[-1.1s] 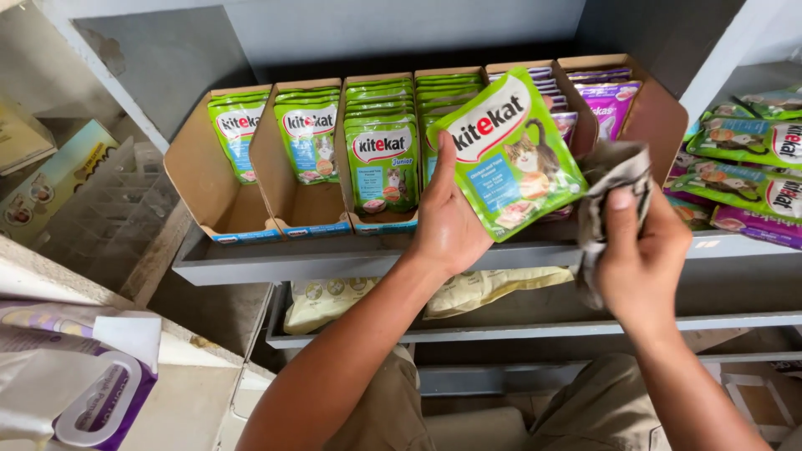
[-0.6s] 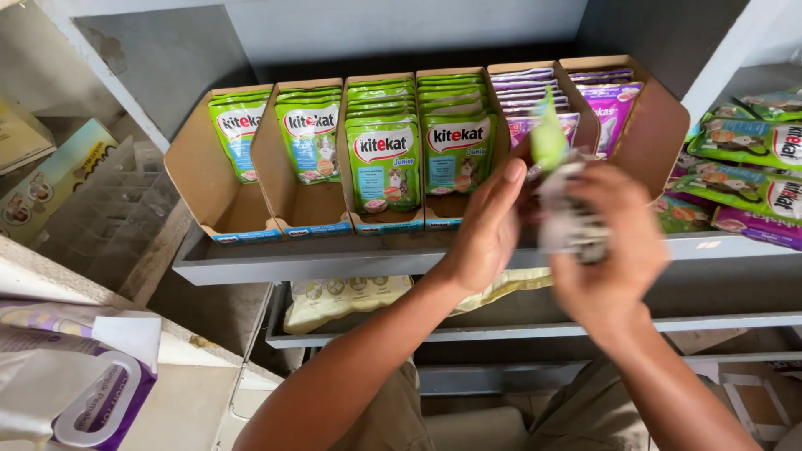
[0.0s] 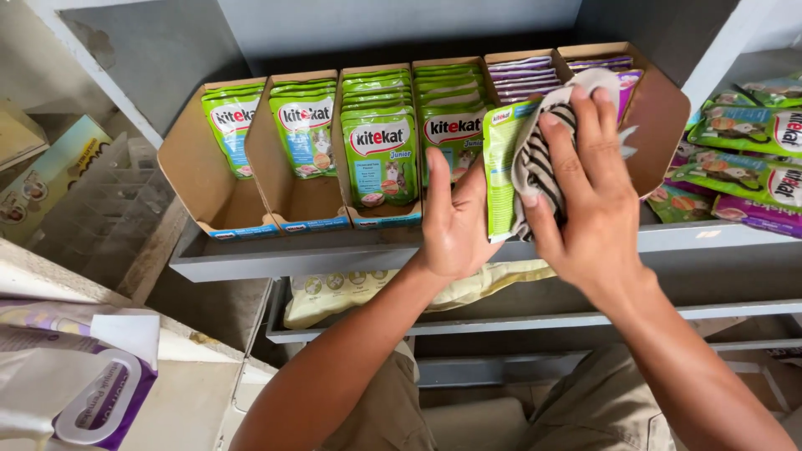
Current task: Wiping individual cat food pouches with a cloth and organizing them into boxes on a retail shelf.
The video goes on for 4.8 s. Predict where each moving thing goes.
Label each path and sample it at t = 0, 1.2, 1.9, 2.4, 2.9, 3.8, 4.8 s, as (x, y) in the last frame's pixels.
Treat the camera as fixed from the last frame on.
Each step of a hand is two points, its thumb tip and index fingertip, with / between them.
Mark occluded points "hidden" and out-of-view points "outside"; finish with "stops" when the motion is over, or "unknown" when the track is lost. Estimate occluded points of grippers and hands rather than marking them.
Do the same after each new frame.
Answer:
green Kitekat cat food pouch: (511, 165) (532, 130) (502, 141) (477, 145) (488, 150) (499, 154) (512, 144)
grey striped cloth: (551, 153) (523, 177) (540, 158) (537, 188) (542, 191) (506, 171) (520, 245)
left hand: (434, 154)/(531, 130) (431, 154)/(530, 146) (474, 153)/(511, 140) (445, 137)/(501, 119) (455, 139)/(515, 124) (429, 143)/(524, 133) (463, 135)/(488, 78)
right hand: (510, 206)/(526, 135) (506, 227)/(496, 171) (515, 221)/(503, 169) (525, 242)/(511, 189) (531, 245)/(513, 197) (487, 219)/(486, 157) (548, 205)/(543, 170)

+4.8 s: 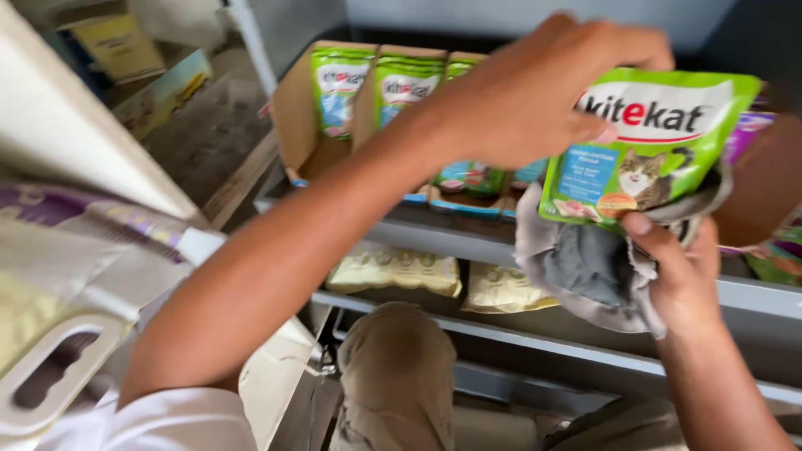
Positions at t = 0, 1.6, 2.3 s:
green Kitekat cat food pouch: (645, 144) hidden (349, 82)
grey striped cloth: (599, 261) (431, 214) (437, 229)
right hand: (644, 225)/(646, 190) (425, 231)/(419, 180) (430, 247)/(429, 195)

